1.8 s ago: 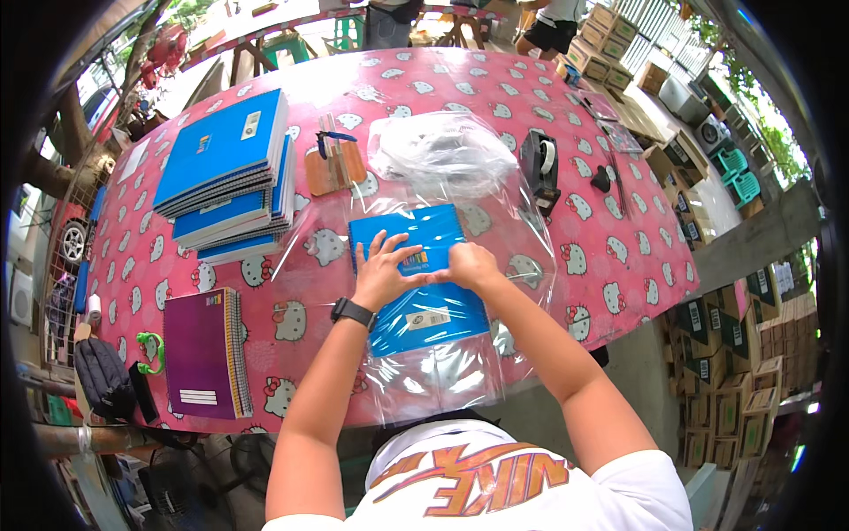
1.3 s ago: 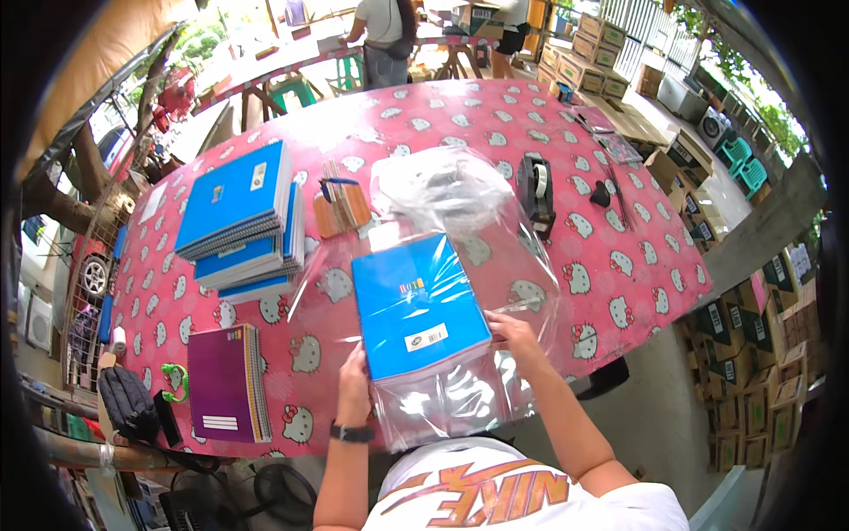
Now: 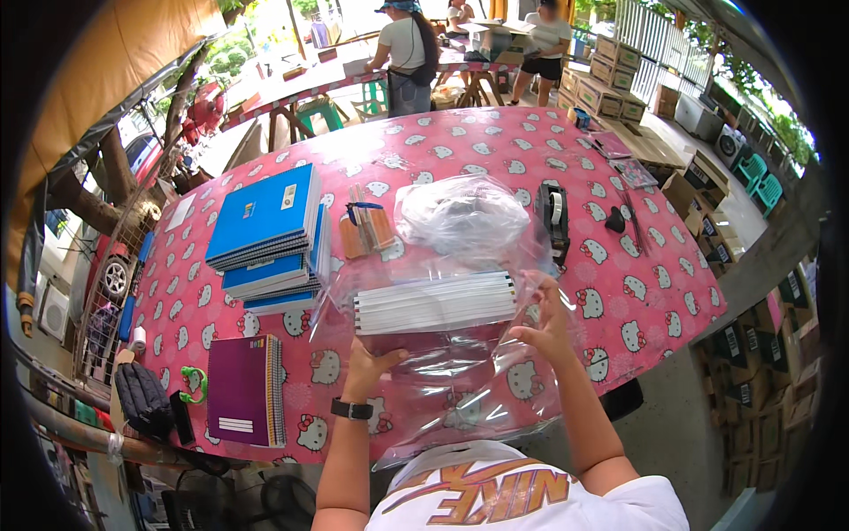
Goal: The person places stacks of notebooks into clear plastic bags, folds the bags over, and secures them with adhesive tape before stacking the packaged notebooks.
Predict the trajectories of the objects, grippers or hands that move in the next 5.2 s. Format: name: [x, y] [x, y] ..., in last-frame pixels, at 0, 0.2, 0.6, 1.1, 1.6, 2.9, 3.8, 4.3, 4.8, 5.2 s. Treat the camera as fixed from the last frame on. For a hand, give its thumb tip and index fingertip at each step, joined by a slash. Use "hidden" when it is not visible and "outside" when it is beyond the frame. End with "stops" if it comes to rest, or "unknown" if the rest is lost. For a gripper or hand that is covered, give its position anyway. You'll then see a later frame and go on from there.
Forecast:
stack of notebooks in clear plastic wrap: [435, 316] [431, 319] [434, 317] [426, 321] [435, 317] [454, 312] [436, 315] [443, 336] [444, 321] [436, 305]
left hand: [407, 354]/[391, 324] [403, 342]/[367, 298] [371, 356]/[372, 305] [414, 381]/[400, 305] [425, 388]/[427, 307] [418, 390]/[441, 332] [403, 384]/[438, 325] [339, 347]/[368, 335] [392, 345]/[358, 285] [348, 231]/[356, 243]
right hand: [504, 332]/[527, 275] [498, 340]/[515, 287] [487, 357]/[460, 318] [495, 377]/[440, 319] [507, 369]/[453, 319] [566, 227]/[570, 229] [428, 315]/[463, 284] [528, 305]/[505, 315] [525, 314]/[526, 265] [518, 217]/[506, 224]

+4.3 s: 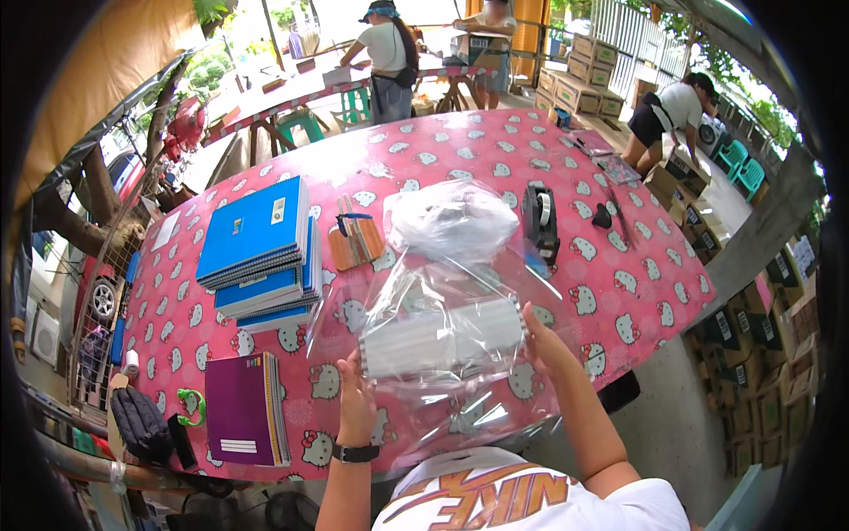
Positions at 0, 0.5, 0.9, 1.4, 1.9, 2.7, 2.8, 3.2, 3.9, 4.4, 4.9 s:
stack of notebooks in clear plastic wrap: [443, 341] [449, 326] [439, 311] [429, 317] [441, 328] [438, 328] [441, 326] [438, 326] [441, 322] [441, 326] [453, 326]
left hand: [340, 359]/[367, 344] [399, 353]/[357, 294] [347, 240]/[354, 252] [374, 330]/[343, 295] [370, 364]/[333, 306] [352, 394]/[325, 311] [361, 383]/[333, 303] [404, 398]/[393, 336] [404, 405]/[416, 326] [411, 409]/[429, 327] [431, 408]/[448, 324]
right hand: [525, 305]/[502, 316] [528, 314]/[525, 265] [517, 218]/[505, 226] [507, 305]/[501, 254] [537, 324]/[533, 250] [519, 362]/[496, 321] [511, 360]/[488, 319] [509, 369]/[466, 338] [519, 366]/[470, 313] [514, 372]/[457, 330] [502, 379]/[447, 332]

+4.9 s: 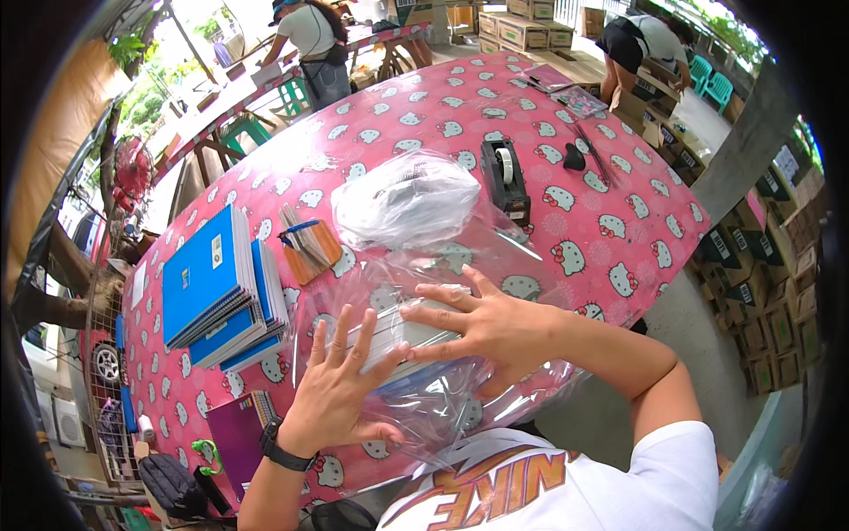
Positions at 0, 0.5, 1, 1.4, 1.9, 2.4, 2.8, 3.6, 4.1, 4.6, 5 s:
stack of notebooks in clear plastic wrap: [414, 348] [409, 343] [415, 349] [401, 353] [408, 350] [404, 350] [404, 362] [398, 362] [403, 360] [404, 350] [398, 363]
left hand: [410, 442]/[407, 349] [406, 437]/[398, 350] [409, 430]/[402, 345] [410, 428]/[408, 349] [414, 415]/[400, 340] [367, 410]/[347, 354] [392, 396]/[362, 354] [390, 368]/[371, 358] [388, 363]/[365, 356] [364, 342]/[333, 289] [383, 393]/[355, 369]
right hand: [484, 387]/[407, 358] [506, 187]/[517, 194] [527, 200]/[530, 207] [384, 345]/[409, 332] [386, 337]/[413, 319] [483, 336]/[469, 312] [436, 365]/[426, 332] [438, 364]/[436, 328] [425, 363]/[424, 331] [419, 322]/[409, 266] [452, 369]/[455, 343]

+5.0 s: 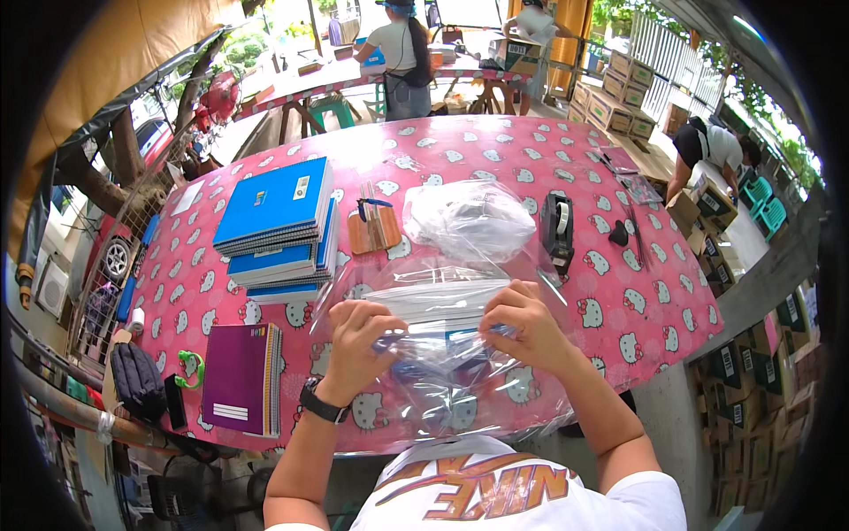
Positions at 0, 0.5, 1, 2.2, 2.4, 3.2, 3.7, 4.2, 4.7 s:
left hand: [411, 349]/[400, 317] [426, 332]/[414, 320] [417, 306]/[383, 228] [421, 330]/[427, 289] [418, 337]/[423, 293] [422, 336]/[446, 305] [420, 343]/[442, 324] [407, 348]/[427, 330] [411, 344]/[429, 328]
right hand: [479, 346]/[490, 324] [467, 336]/[474, 319] [461, 299]/[477, 239] [473, 295]/[470, 289] [477, 336]/[458, 313] [455, 370]/[444, 352] [490, 343]/[480, 334] [554, 243]/[554, 246] [565, 259]/[570, 251]

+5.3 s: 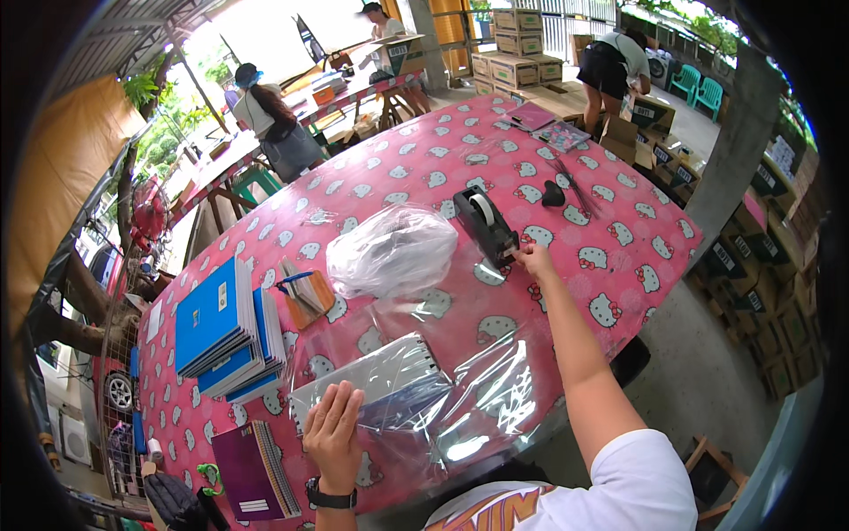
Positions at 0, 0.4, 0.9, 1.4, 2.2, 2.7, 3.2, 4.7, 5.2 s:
stack of notebooks in clear plastic wrap: [373, 390] [362, 393] [368, 390] [376, 381] [412, 452] [378, 432] [346, 461] [333, 489] [358, 450]
black tape dispenser: [486, 227] [468, 241] stops
left hand: [349, 413]/[357, 394] [350, 409]/[356, 389] [354, 404]/[364, 382] [363, 403]/[362, 380] [350, 459]/[366, 453] [357, 469]/[324, 430] [342, 467]/[315, 447] [347, 481]/[335, 458] [317, 443]/[314, 416]
right hand: [516, 249]/[522, 255] [438, 380]/[437, 386] [383, 397]/[400, 414] [387, 383]/[409, 400] [460, 434]/[449, 410] [429, 455]/[432, 378] [350, 477]/[348, 467] [310, 477]/[308, 459] [357, 418]/[350, 404]

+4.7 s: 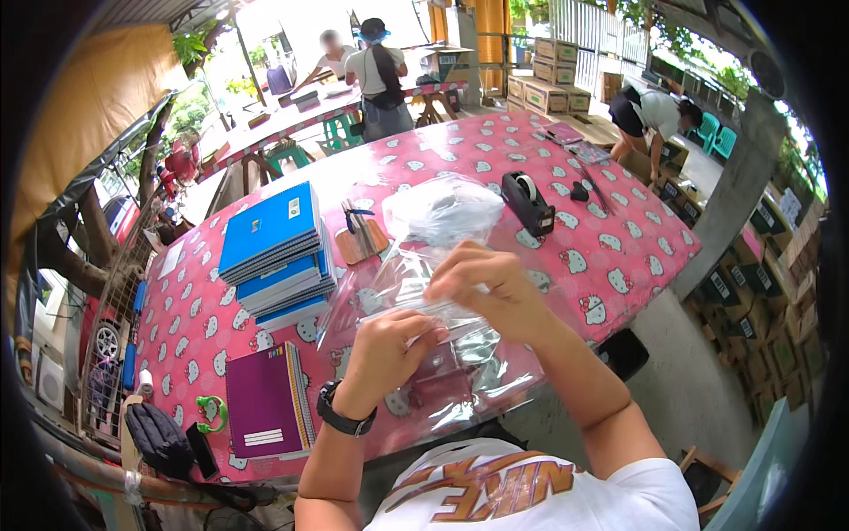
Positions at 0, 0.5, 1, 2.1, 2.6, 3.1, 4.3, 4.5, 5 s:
stack of notebooks in clear plastic wrap: [438, 339] [440, 334] [444, 333] [434, 332] [439, 329] [437, 328] [435, 322] stops
left hand: [445, 340]/[434, 320] [396, 328]/[392, 307] [428, 374]/[427, 321] [406, 348]/[413, 337] [410, 350]/[408, 342] [413, 306]/[402, 300] [431, 383]/[431, 383] [433, 380]/[433, 378] [431, 373]/[378, 339]
right hand: [444, 294]/[436, 287] [458, 288]/[449, 280] [488, 351]/[456, 319] [469, 324]/[459, 309] [469, 331]/[462, 322] [445, 297]/[459, 285] [458, 374]/[455, 362] [459, 383]/[457, 375] [445, 363]/[461, 347]

